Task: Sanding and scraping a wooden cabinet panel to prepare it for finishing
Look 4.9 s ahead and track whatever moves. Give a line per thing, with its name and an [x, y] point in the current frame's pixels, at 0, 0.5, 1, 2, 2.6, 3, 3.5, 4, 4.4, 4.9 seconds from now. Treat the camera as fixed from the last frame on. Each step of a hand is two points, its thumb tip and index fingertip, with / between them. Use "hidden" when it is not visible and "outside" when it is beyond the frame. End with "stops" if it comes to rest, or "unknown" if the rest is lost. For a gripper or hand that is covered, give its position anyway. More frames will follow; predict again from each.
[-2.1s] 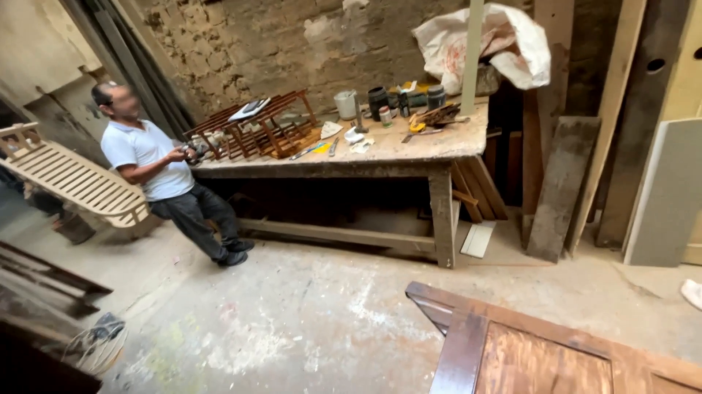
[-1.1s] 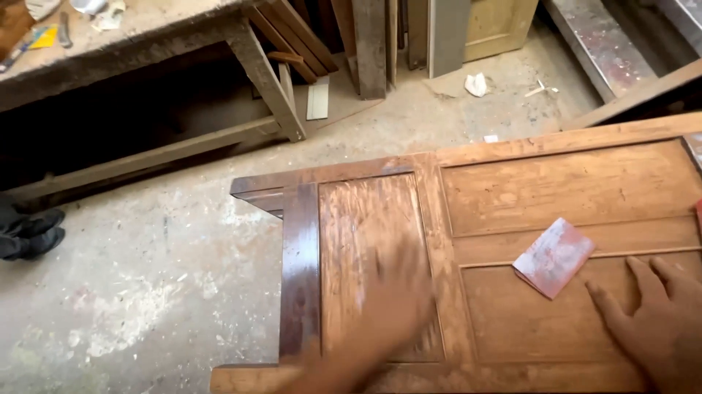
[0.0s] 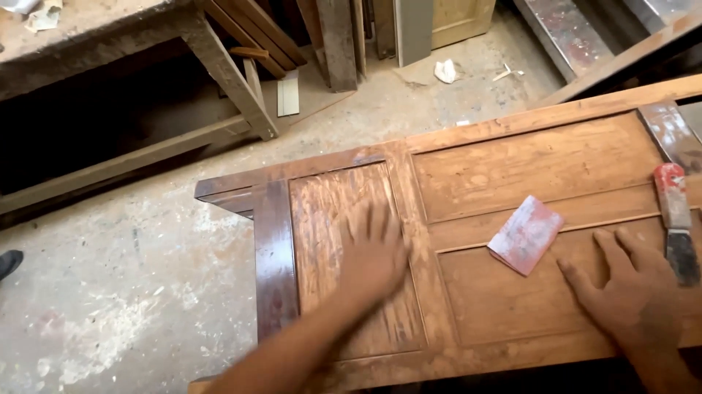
left hand: [409, 239]/[398, 210] [385, 218]/[371, 192] [377, 202]/[367, 179] [359, 226]/[349, 202] [360, 280]/[353, 244] [361, 256]/[354, 231] [379, 270]/[371, 239] [384, 289]/[377, 261] [378, 272]/[366, 240] [380, 292]/[371, 262]

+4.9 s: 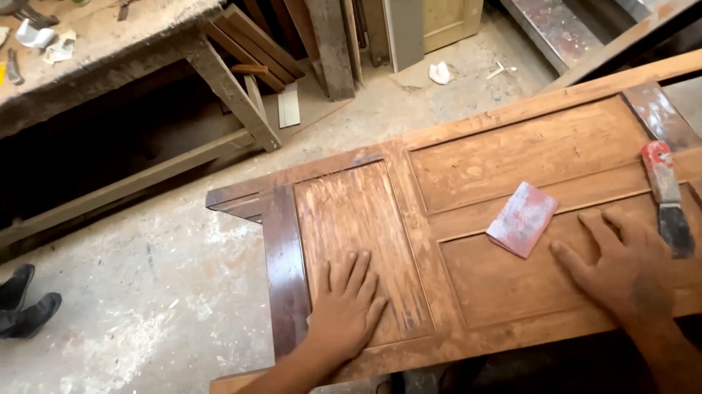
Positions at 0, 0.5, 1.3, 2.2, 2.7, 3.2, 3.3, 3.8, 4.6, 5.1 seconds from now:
worn white and red sandpaper sheet: hidden hidden hidden hidden outside [385, 388] [382, 379] [379, 285] [398, 284] [381, 247]
left hand: [382, 288]/[373, 260] [398, 293]/[388, 261] [386, 254]/[373, 228] [361, 333]/[363, 306] [365, 383]/[367, 350] [370, 378]/[376, 381] [359, 352]/[368, 349] [394, 341]/[407, 339] [397, 340]/[410, 338] [393, 298]/[400, 299]
right hand: [558, 247]/[585, 217] [557, 250]/[584, 220] [559, 248]/[585, 217] [410, 359]/[401, 350] [392, 385]/[381, 371] [405, 370]/[401, 370] [442, 353]/[437, 347] [492, 271]/[511, 279] stops

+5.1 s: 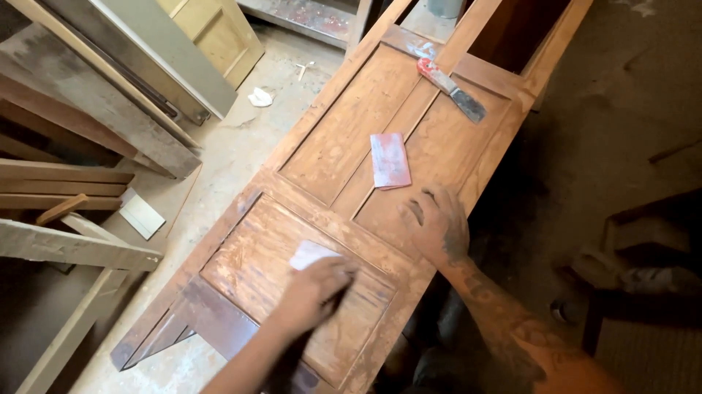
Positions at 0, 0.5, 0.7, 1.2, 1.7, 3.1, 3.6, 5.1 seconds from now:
worn white and red sandpaper sheet: [314, 258] [347, 269] [315, 252] [347, 271] [313, 258] [344, 291] [334, 302] [364, 176]
left hand: [352, 287]/[359, 284] [366, 297]/[381, 296] [341, 288]/[363, 284] [372, 308]/[387, 302] [342, 290]/[366, 284] [379, 310]/[383, 315] [362, 341]/[377, 324] unknown
right hand: [402, 208]/[415, 206] [399, 209]/[414, 204] [400, 207]/[412, 202] [400, 209]/[413, 202] [400, 209]/[413, 202] [401, 211]/[414, 204] [404, 206]/[418, 204] [591, 145]/[590, 159]

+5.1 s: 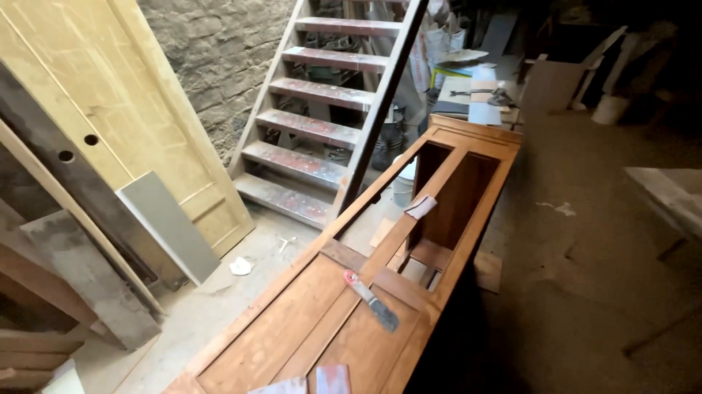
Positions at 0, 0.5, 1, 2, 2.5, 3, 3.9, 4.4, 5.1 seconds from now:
folded grey-brown sandpaper: [420, 207] [418, 208] [391, 253] outside outside outside outside outside outside
right hand: [505, 351]/[510, 365] [418, 212]/[421, 221] [397, 267]/[395, 260] outside outside outside outside outside outside

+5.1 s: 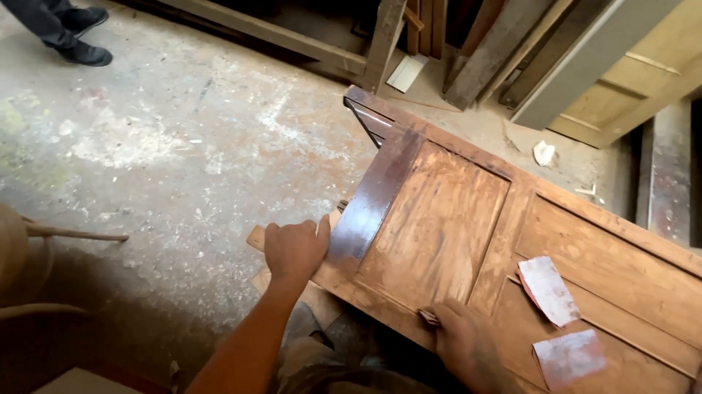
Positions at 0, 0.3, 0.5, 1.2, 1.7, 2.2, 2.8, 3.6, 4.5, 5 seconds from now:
folded grey-brown sandpaper: [429, 316] [375, 292] [430, 317] [452, 305] [425, 309] [394, 296] [443, 324] [464, 277] [456, 270] [445, 311]
right hand: [427, 317]/[425, 319] [375, 300]/[383, 296] [430, 320]/[422, 316] [447, 312]/[453, 318] [440, 320]/[431, 315] [410, 311]/[406, 304] [444, 332]/[431, 327] [449, 293]/[454, 282] [444, 288]/[465, 286] [431, 309]/[453, 305]

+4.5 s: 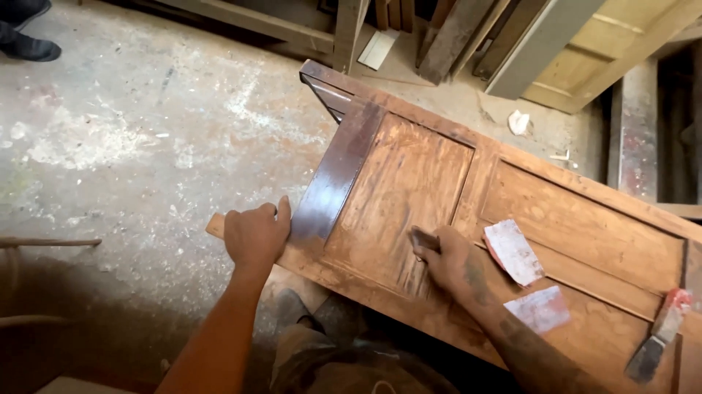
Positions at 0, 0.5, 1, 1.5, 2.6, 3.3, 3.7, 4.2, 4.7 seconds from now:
folded grey-brown sandpaper: [423, 241] [414, 282] [416, 222] [403, 271] [379, 257] [407, 273] [399, 268] [415, 285] [406, 276]
left hand: [286, 201]/[273, 222] [288, 202]/[274, 223] [289, 202]/[273, 221] [417, 277]/[412, 252] [386, 265]/[402, 268] [390, 287]/[410, 289] [382, 280]/[403, 287] [399, 292]/[416, 299] [381, 275]/[409, 291]
right hand: [413, 259]/[432, 256] [400, 282]/[421, 276] [410, 238]/[428, 235] [395, 309]/[409, 279] [426, 319]/[423, 321] [516, 304]/[525, 313] stops

